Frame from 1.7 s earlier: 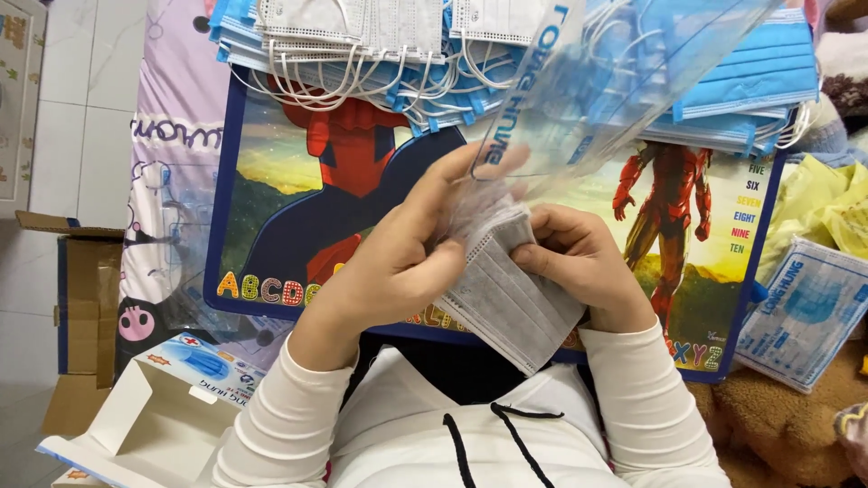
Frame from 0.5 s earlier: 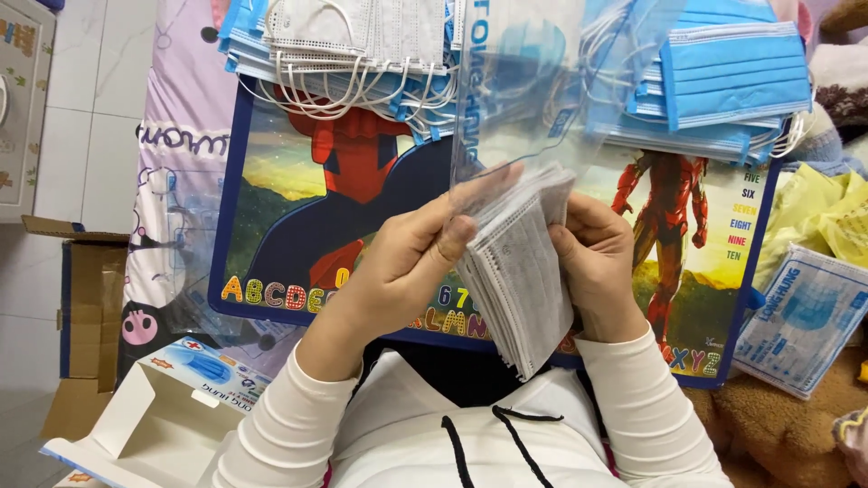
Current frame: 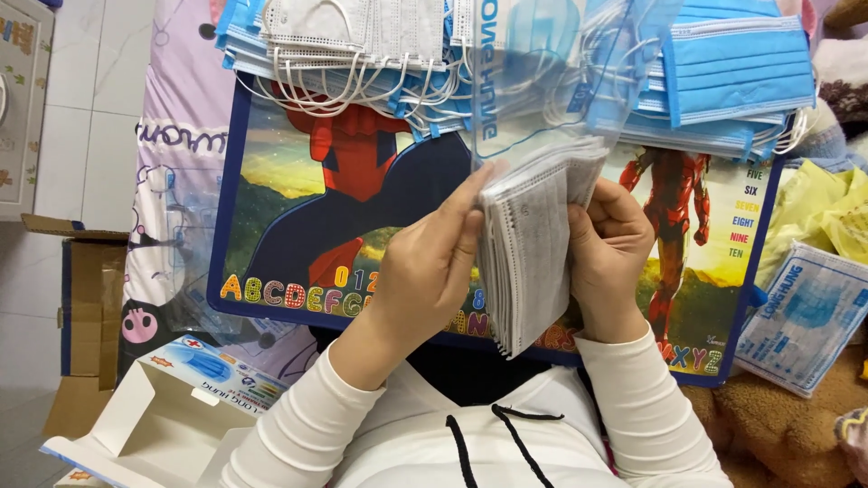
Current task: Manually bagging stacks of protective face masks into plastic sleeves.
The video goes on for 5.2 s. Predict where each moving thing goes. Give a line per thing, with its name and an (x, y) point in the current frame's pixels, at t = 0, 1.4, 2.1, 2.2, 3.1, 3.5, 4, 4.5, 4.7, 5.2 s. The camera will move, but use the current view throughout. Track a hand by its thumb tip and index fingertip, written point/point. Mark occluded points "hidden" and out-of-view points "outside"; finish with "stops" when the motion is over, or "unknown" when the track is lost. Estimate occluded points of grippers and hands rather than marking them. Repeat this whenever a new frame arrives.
stack of grey face masks: (532, 251) (531, 245) (527, 240) (518, 239) (503, 228) (512, 154) (489, 133) (488, 114) (483, 105) (480, 111)
clear plastic sleeve with blue print: (549, 102) (547, 113) (532, 126) (524, 145) (497, 191) (510, 144) (489, 137) (489, 125) (484, 121) (477, 122)
left hand: (481, 219)/(489, 166) (464, 211)/(482, 180) (507, 211)/(514, 198) (506, 216)/(510, 217) (490, 226)/(486, 202) (501, 263)/(496, 240) (491, 261)/(494, 259) (490, 272)/(489, 232) (486, 271)/(488, 239) (462, 254)/(456, 177)
right hand: (565, 214)/(577, 178) (578, 198)/(578, 193) (564, 197)/(574, 192) (555, 195)/(567, 189) (543, 294)/(530, 284) (546, 241)/(529, 232) (511, 240)/(549, 227) (495, 219)/(506, 212) (507, 199)/(517, 185) (459, 225)/(457, 212)

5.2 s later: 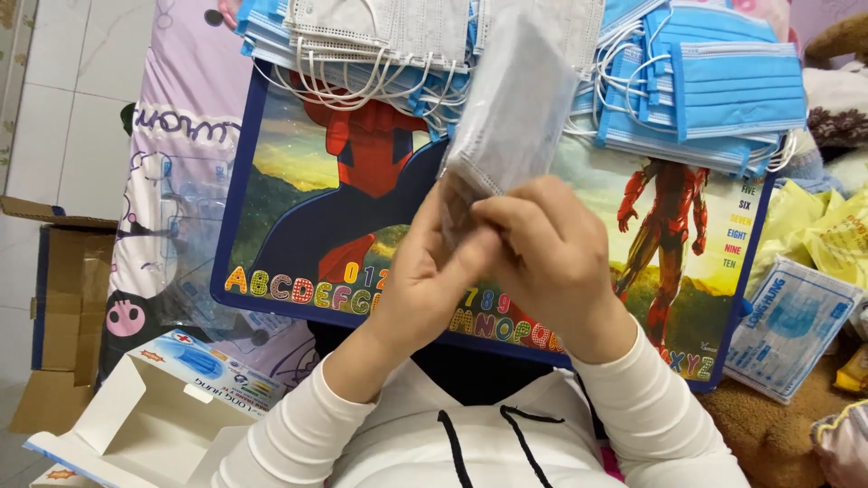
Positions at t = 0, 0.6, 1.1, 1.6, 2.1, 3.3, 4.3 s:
stack of grey face masks: (513, 108) (506, 246) (495, 229) (506, 257) (499, 246) (500, 247) (490, 254)
clear plastic sleeve with blue print: (509, 119) (509, 241) (495, 222) (507, 249) (499, 242) (501, 244) (490, 253)
left hand: (487, 249)/(482, 173) (462, 165)/(492, 188) (478, 160)/(471, 93) (507, 190)/(511, 118) (496, 174)/(498, 108) (484, 162)/(505, 147) (486, 167)/(506, 157)
right hand: (482, 220)/(485, 207) (543, 215)/(565, 116) (556, 150)/(554, 144) (573, 133)/(567, 134) (567, 157)/(544, 151) (542, 179)/(537, 163) (542, 171)/(539, 162)

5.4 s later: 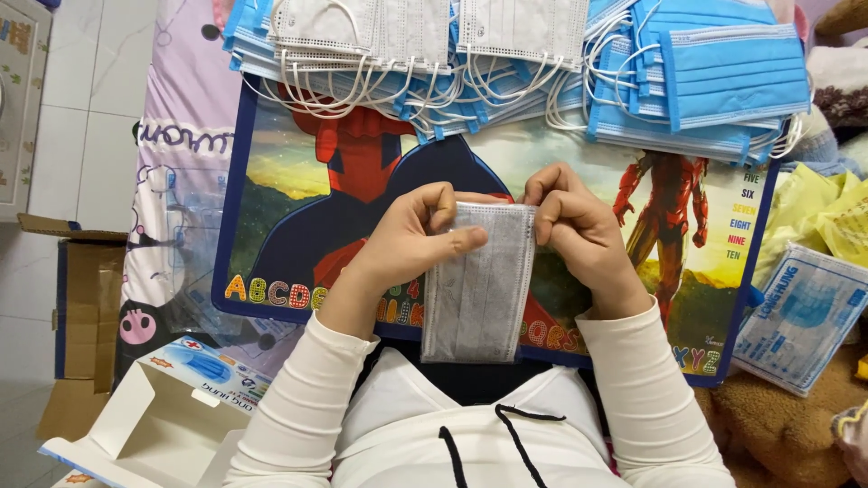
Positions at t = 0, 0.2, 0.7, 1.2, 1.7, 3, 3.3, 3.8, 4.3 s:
stack of grey face masks: (479, 282) (480, 282) (487, 279) (490, 274) (478, 258) (500, 269) (502, 270) (501, 219) (483, 233)
clear plastic sleeve with blue print: (479, 282) (480, 282) (487, 279) (490, 274) (478, 258) (500, 269) (502, 270) (501, 219) (483, 233)
left hand: (492, 230)/(443, 233) (487, 237)/(444, 233) (494, 236)/(500, 184) (452, 212)/(477, 215) (463, 196)/(466, 186) (462, 188)/(456, 241) (461, 188)/(454, 242) (406, 176)/(431, 163) (378, 180)/(418, 177)
right hand: (543, 231)/(539, 243) (547, 235)/(541, 245) (504, 232)/(519, 199) (540, 227)/(537, 210) (550, 211)/(540, 191) (587, 166)/(547, 201) (595, 164)/(550, 187) (645, 196)/(525, 190) (539, 306)/(508, 212)

